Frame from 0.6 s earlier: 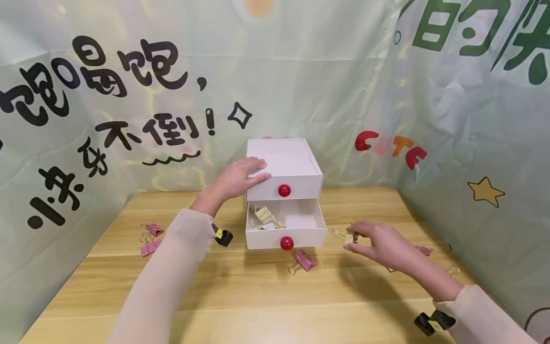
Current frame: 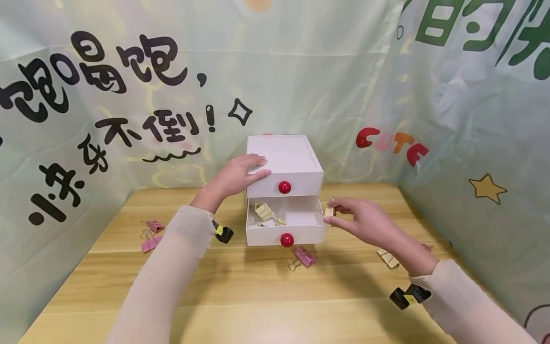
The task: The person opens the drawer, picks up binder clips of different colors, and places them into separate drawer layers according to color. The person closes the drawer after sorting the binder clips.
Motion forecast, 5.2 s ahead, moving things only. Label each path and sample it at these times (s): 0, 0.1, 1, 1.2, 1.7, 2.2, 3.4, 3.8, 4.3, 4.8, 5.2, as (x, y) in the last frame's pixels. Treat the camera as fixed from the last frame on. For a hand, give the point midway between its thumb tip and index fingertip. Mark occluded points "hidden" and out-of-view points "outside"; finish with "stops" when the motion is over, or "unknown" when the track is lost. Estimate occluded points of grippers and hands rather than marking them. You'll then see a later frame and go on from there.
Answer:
yellow binder clip: (329, 212) (323, 210) (304, 223) stops
yellow binder clip: (389, 259) (389, 259) (389, 259) (389, 259) (389, 259) (389, 259) (388, 260) (386, 257) (379, 252) (362, 237) (347, 223)
right hand: (331, 216) (326, 214) (313, 212) (317, 212) (334, 219) (358, 230) (389, 262) (388, 262) (377, 254) (361, 236) (347, 223)

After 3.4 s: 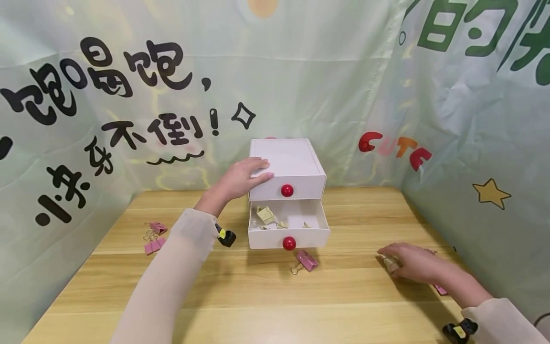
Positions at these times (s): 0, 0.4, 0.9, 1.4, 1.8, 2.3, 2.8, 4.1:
yellow binder clip: (391, 264) (389, 261) (382, 255) (365, 241) (349, 226) (329, 215) (313, 213) (311, 215)
right hand: (391, 266) (390, 267) (380, 258) (363, 240) (350, 226) (331, 217) (313, 214) (316, 216)

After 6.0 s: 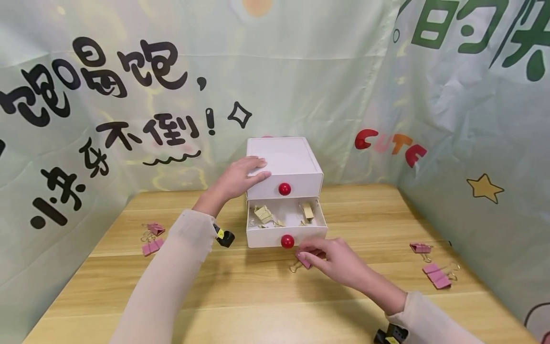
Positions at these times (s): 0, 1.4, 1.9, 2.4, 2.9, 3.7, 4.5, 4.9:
white drawer with red knob: (286, 228) (286, 228) (286, 224) (285, 219) (284, 214) (283, 209) stops
right hand: (304, 257) (291, 243) (290, 238) (289, 228) (288, 218) (288, 214) (291, 230) (285, 231)

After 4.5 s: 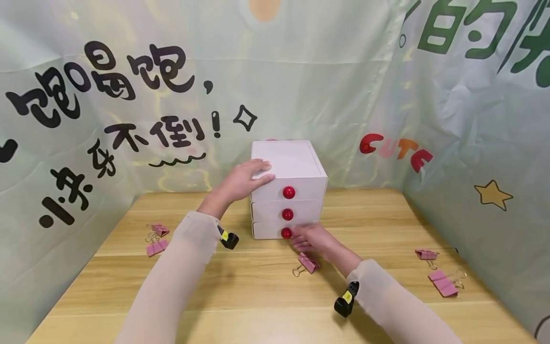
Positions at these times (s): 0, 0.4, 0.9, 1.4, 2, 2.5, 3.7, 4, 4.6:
white drawer with red knob: (286, 230) (286, 231) (285, 231) (285, 230) (285, 236) (288, 243) stops
pink binder clip: (308, 263) (308, 263) (308, 263) (308, 263) (308, 263) (308, 263) (308, 263) (315, 289) (322, 300)
right hand: (295, 233) (289, 234) (289, 234) (289, 235) (289, 243) (292, 256) (303, 266) (310, 279) (322, 289)

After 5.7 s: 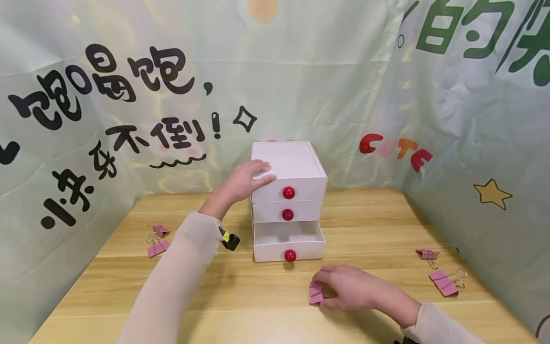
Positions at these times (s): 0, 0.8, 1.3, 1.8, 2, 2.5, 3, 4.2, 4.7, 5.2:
pink binder clip: (317, 293) (308, 255) (303, 234) (303, 228) (299, 230) (298, 240) stops
right hand: (322, 296) (313, 256) (309, 236) (306, 228) (304, 232) (307, 234) (328, 234) (414, 240) (429, 253) (426, 256)

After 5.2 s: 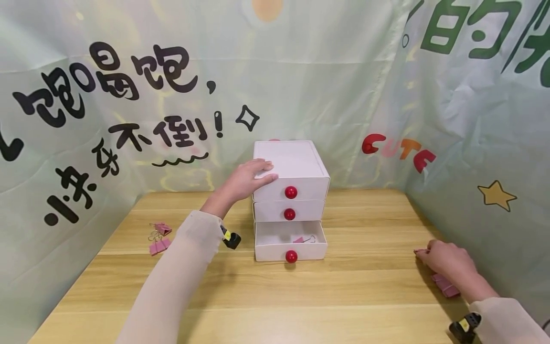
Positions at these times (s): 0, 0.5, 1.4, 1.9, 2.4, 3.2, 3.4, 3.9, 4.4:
pink binder clip: (421, 252) (399, 239) (345, 227) (319, 228) (304, 232) (283, 238) stops
right hand: (429, 257) (405, 241) (348, 231) (323, 230) (307, 237) (306, 233) (314, 232) (342, 235) (375, 243)

